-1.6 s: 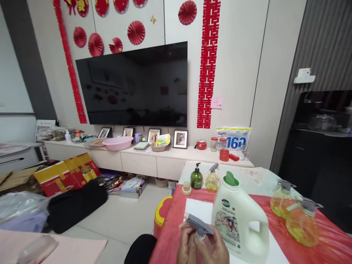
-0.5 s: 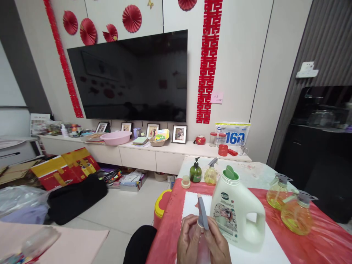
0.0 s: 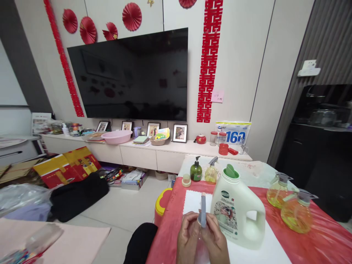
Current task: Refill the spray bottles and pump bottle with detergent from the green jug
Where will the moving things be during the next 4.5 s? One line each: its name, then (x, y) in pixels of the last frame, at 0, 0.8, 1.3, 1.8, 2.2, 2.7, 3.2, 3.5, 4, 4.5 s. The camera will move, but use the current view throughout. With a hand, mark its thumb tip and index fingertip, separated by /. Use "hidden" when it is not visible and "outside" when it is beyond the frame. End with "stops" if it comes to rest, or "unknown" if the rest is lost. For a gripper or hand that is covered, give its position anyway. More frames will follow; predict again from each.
left hand: (197, 222)/(199, 218) (200, 225)/(198, 220) (197, 222)/(198, 220) (198, 220)/(197, 219) (202, 227)/(197, 217) (202, 225)/(198, 219) (200, 224)/(198, 217) (200, 224)/(197, 219) (200, 224)/(197, 218) (201, 227)/(197, 216)

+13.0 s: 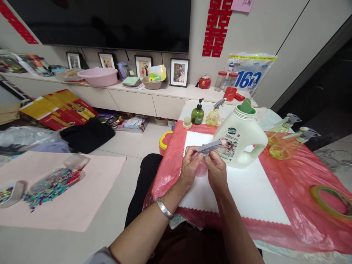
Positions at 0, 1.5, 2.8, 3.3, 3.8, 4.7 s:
right hand: (204, 155)/(201, 151) (209, 156)/(203, 152) (212, 158)/(211, 161) (215, 160)/(211, 167) (216, 158)/(212, 154) (206, 155)/(204, 151)

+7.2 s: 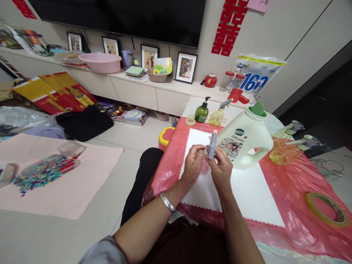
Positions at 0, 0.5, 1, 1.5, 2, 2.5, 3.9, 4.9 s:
left hand: (203, 149)/(206, 148) (202, 153)/(207, 148) (212, 155)/(207, 148) (211, 155)/(208, 149) (209, 153)/(206, 149) (210, 156)/(204, 149) (212, 156)/(205, 149) (208, 154)/(205, 149)

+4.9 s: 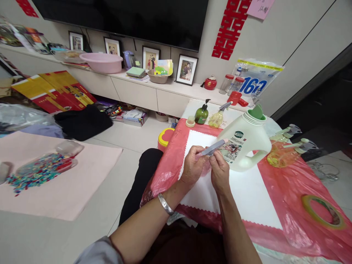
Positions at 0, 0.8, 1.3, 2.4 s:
pink spray bottle with grey trigger head: (206, 162) (203, 164) (217, 179) (278, 193)
left hand: (208, 156)/(205, 150) (200, 170)/(198, 155) (215, 187)/(205, 167) (222, 200)/(226, 187)
right hand: (211, 155)/(206, 154) (196, 168)/(210, 150) (217, 185)/(224, 162) (275, 192)/(290, 180)

